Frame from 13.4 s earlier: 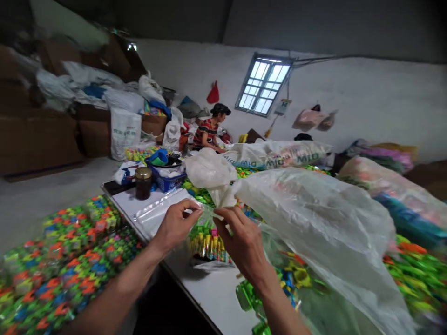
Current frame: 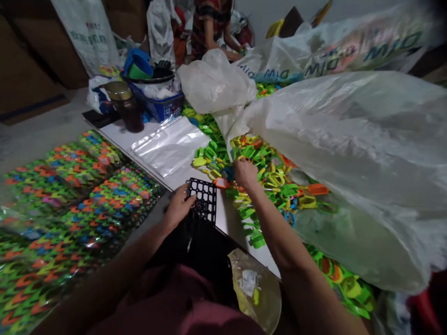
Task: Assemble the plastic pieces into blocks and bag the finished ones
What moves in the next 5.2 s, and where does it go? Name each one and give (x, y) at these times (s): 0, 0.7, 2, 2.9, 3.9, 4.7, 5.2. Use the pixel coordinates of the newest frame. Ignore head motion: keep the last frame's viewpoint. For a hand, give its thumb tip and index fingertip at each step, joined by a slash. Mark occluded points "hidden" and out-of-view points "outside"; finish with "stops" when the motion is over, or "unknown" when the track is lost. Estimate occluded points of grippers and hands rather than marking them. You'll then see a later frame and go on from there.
black plastic grid tray: (203, 201) (201, 208) (198, 210) (195, 211) (197, 204) stops
green toy watch: hidden (229, 182) (185, 174) (185, 174) (191, 173) hidden hidden
yellow toy watch: hidden hidden (211, 177) (192, 173) (198, 173) hidden hidden
left hand: (195, 195)/(190, 185) (209, 219)/(204, 197) (201, 210)/(198, 194) (199, 207)/(196, 192) (202, 181)/(203, 170) (202, 178)/(204, 168) (203, 173)/(204, 165)
right hand: (237, 168)/(236, 166) (210, 189)/(211, 188) (198, 181)/(203, 177) (199, 183)/(198, 179) unknown

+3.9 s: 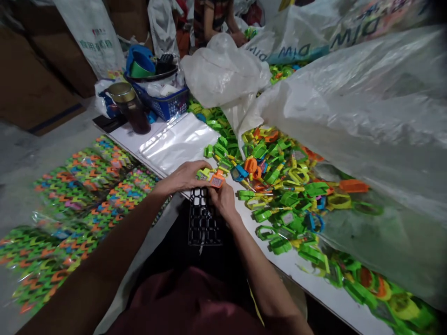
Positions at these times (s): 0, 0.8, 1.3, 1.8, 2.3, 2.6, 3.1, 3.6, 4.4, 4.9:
green toy watch: (200, 174) hidden hidden hidden hidden hidden hidden hidden (176, 173) hidden
yellow toy watch: (207, 174) hidden hidden hidden hidden hidden hidden hidden (184, 170) hidden
orange toy watch: hidden (208, 171) (210, 172) (206, 167) (212, 168) (209, 168) hidden hidden (193, 158) (193, 158)
yellow toy watch: hidden hidden (235, 177) (230, 166) (213, 170) (211, 166) hidden hidden (200, 164) hidden
blue toy watch: (239, 172) (239, 172) (239, 172) (239, 172) (239, 172) (239, 173) (242, 172) (217, 165) (207, 161) hidden
blue toy watch: hidden hidden hidden hidden hidden hidden hidden (238, 179) (224, 172) (223, 169)
left hand: (212, 182)/(212, 170) (212, 179)/(213, 167) (212, 173)/(214, 164) (215, 174)/(216, 163) (216, 175)/(218, 162) (215, 172)/(218, 158) (219, 178)/(219, 168) (223, 172)/(220, 160) (192, 145)/(187, 138) (205, 164)/(202, 158)

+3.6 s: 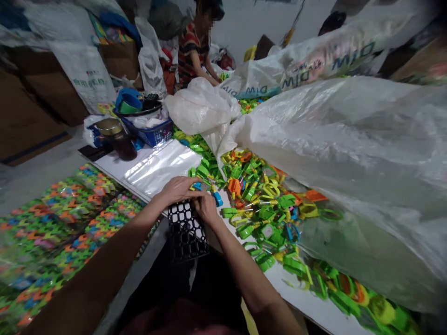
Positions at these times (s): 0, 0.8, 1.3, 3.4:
blue toy watch: (197, 187) (188, 183) hidden hidden
blue toy watch: (218, 198) (205, 192) (205, 189) hidden
left hand: (204, 193)/(202, 181) (173, 170)/(170, 163) (187, 186)/(185, 180) (174, 187)/(177, 180)

